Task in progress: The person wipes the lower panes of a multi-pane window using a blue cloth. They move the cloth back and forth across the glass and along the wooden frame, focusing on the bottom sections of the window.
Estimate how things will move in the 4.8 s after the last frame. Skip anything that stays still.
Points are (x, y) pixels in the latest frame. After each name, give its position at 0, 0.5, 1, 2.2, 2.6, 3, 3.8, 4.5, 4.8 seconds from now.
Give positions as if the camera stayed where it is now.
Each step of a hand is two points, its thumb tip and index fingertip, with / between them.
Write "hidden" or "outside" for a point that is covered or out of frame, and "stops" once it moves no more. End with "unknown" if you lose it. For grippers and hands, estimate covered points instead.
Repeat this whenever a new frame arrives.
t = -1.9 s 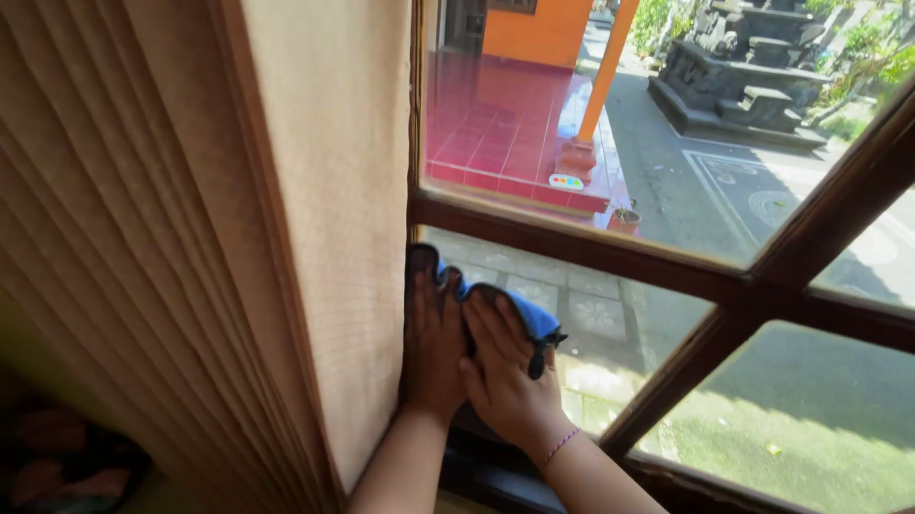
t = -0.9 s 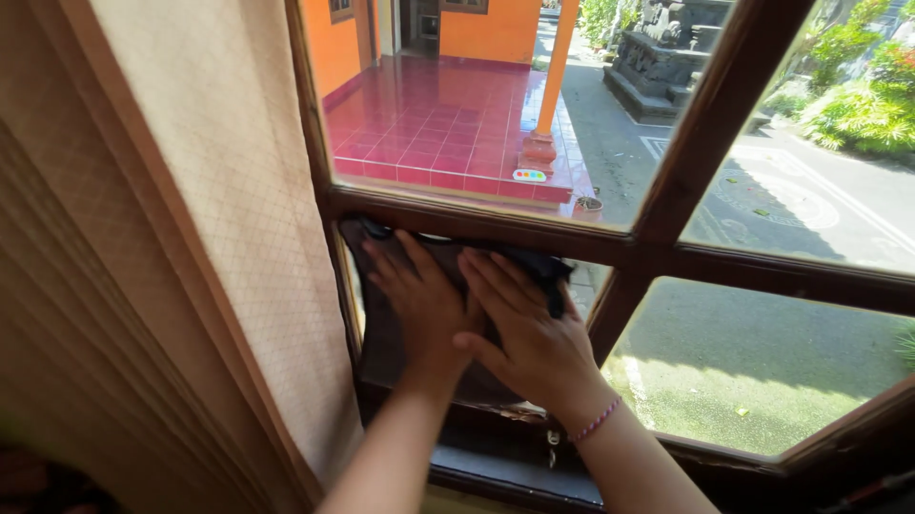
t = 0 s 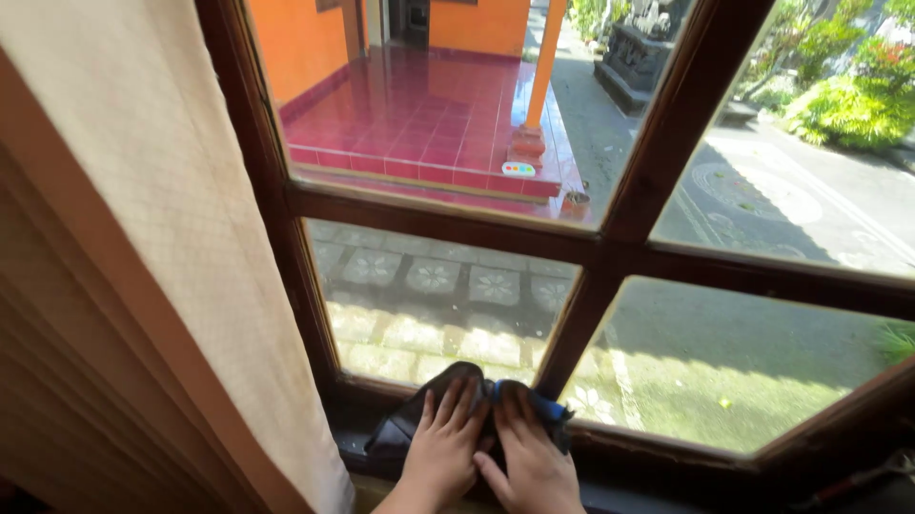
blue and dark gray cloth: (479, 411) (454, 298) (380, 300) (491, 337) (482, 415) (478, 367) (387, 358) (429, 408) (443, 417)
left hand: (477, 451)/(484, 397) (472, 280)/(462, 232) (377, 303)/(361, 266) (520, 342)/(490, 289) (484, 440)/(483, 398) (496, 379)/(486, 326) (385, 365)/(365, 318) (454, 444)/(438, 403) (453, 446)/(454, 409)
right hand: (478, 458)/(504, 401) (471, 346)/(494, 276) (387, 355)/(371, 297) (518, 367)/(510, 316) (508, 445)/(497, 407) (498, 397)/(490, 342) (398, 383)/(369, 342) (467, 440)/(450, 403) (479, 458)/(471, 416)

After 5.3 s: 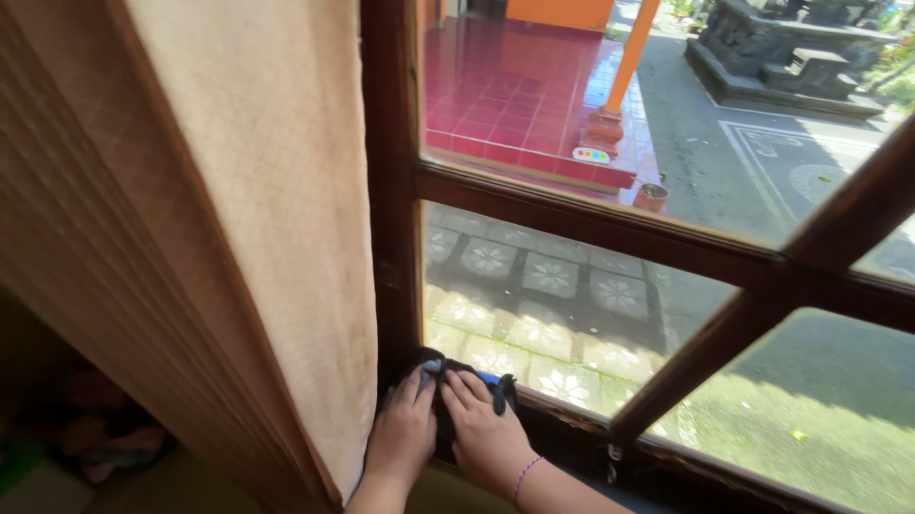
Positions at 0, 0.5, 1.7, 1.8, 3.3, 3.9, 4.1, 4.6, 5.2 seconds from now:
blue and dark gray cloth: (449, 388) (464, 346) (525, 405) (514, 414) (442, 396) (491, 311) (535, 335) (596, 395) (594, 391)
left hand: (429, 406)/(434, 373) (447, 363)/(425, 313) (555, 419)/(542, 376) (546, 441)/(530, 388) (447, 426)/(420, 376) (471, 258)/(426, 212) (541, 279)/(480, 226) (603, 398)/(584, 349) (597, 358)/(584, 309)
right hand: (459, 432)/(444, 380) (465, 382)/(444, 331) (564, 440)/(552, 403) (544, 452)/(541, 412) (462, 447)/(445, 386) (490, 306)/(467, 252) (574, 331)/(557, 272) (635, 416)/(618, 381) (615, 427)/(612, 367)

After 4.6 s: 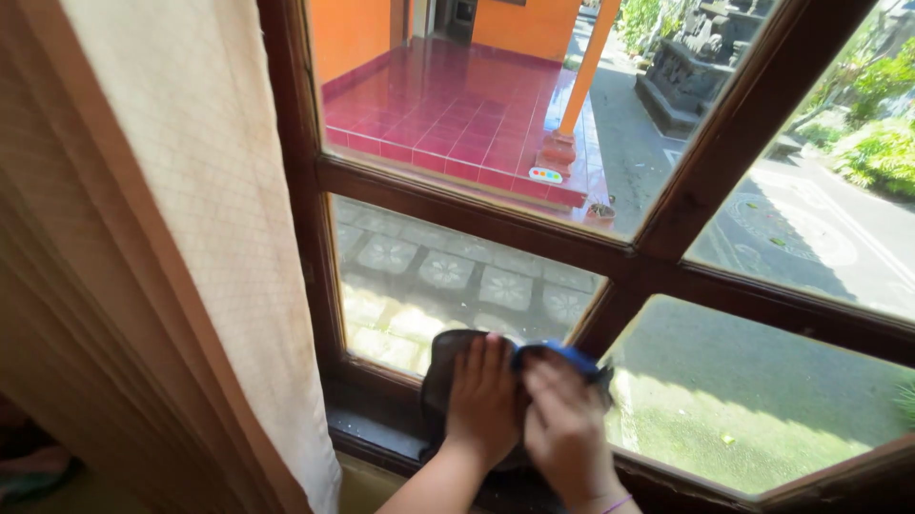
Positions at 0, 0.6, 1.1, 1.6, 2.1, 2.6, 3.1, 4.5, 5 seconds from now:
blue and dark gray cloth: (512, 388) (506, 383) (404, 289) (387, 388) (420, 332) (456, 400) (467, 391) (440, 310) (435, 419)
left hand: (523, 394)/(506, 348) (515, 355)/(501, 308) (415, 278)/(377, 227) (394, 402)/(368, 361) (445, 319)/(404, 263) (476, 397)/(479, 352) (483, 381)/(469, 324) (474, 281)/(416, 227) (449, 450)/(444, 394)
right hand: (541, 404)/(526, 372) (520, 414)/(517, 357) (408, 320)/(392, 261) (396, 434)/(382, 378) (432, 348)/(413, 289) (484, 439)/(485, 376) (486, 409)/(483, 350) (474, 340)/(452, 269) (467, 457)/(454, 423)

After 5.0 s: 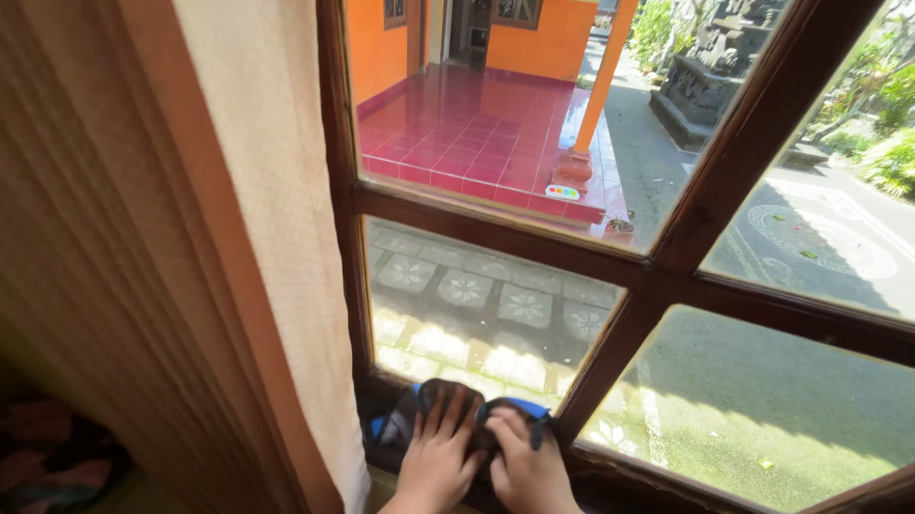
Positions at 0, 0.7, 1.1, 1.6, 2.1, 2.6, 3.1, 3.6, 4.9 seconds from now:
blue and dark gray cloth: (469, 423) (509, 360) (468, 421) (477, 318) (453, 420) (443, 315) (432, 417) (486, 323) (486, 402)
left hand: (483, 454)/(477, 399) (514, 348)/(505, 301) (465, 447)/(457, 393) (498, 307)/(471, 251) (439, 460)/(433, 392) (447, 304)/(413, 233) (427, 432)/(403, 380) (508, 304)/(470, 249) (500, 409)/(496, 359)
right hand: (501, 460)/(488, 426) (520, 370)/(521, 323) (482, 467)/(484, 411) (494, 340)/(488, 283) (462, 473)/(456, 411) (454, 323)/(429, 264) (461, 468)/(439, 406) (510, 342)/(499, 279) (509, 433)/(504, 379)

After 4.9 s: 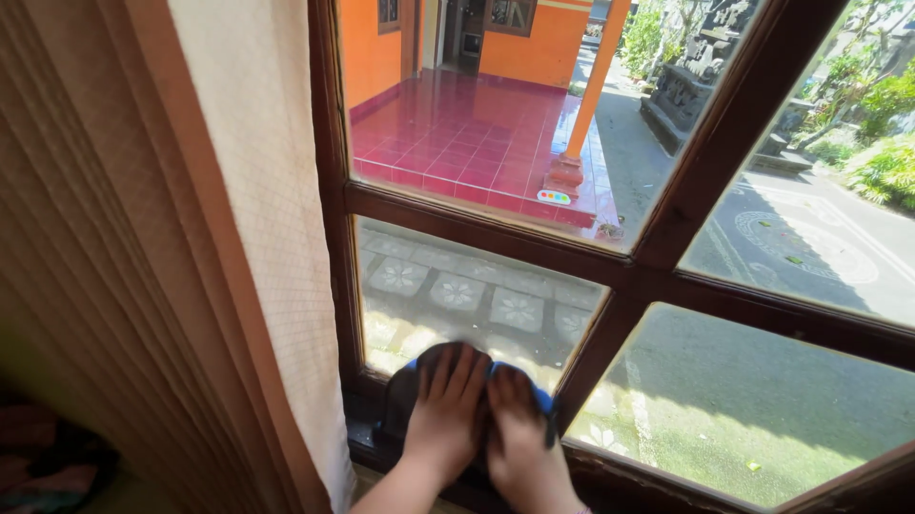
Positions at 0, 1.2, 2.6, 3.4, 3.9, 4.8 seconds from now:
blue and dark gray cloth: (472, 403) (415, 314) (449, 428) (435, 314) (400, 405) (418, 407)
left hand: (486, 410)/(482, 359) (421, 300)/(402, 258) (484, 459)/(496, 408) (432, 291)/(408, 237) (403, 418)/(371, 371) (423, 424)/(391, 375)
right hand: (494, 433)/(489, 379) (416, 358)/(413, 299) (496, 491)/(497, 433) (446, 325)/(449, 268) (427, 456)/(400, 398) (450, 452)/(422, 402)

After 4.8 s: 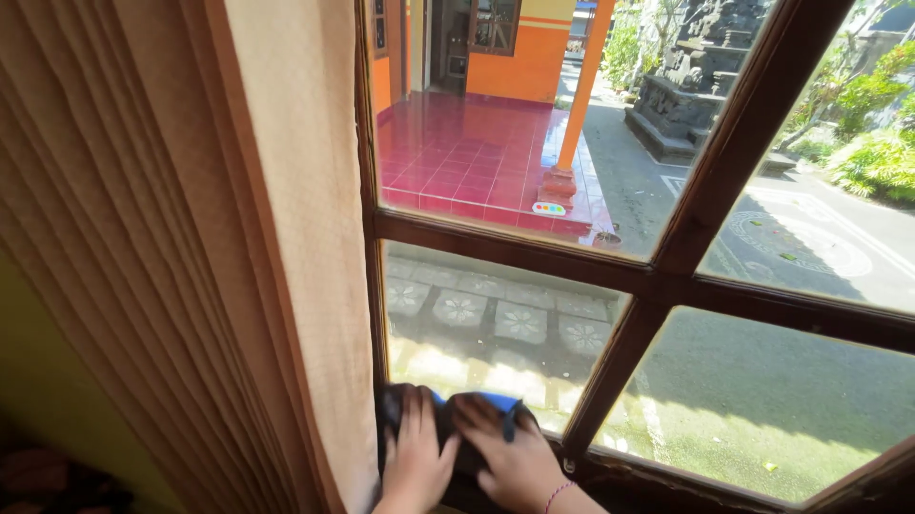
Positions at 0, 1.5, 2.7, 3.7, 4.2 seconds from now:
blue and dark gray cloth: (452, 423) (530, 355) (461, 341) (514, 337) (482, 440)
left hand: (456, 439)/(421, 392) (551, 337)/(550, 278) (474, 323)/(437, 271) (528, 338)/(512, 279) (477, 485)/(470, 417)
right hand: (489, 466)/(458, 417) (562, 376)/(558, 313) (481, 381)/(465, 318) (529, 369)/(526, 310) (499, 503)/(496, 433)

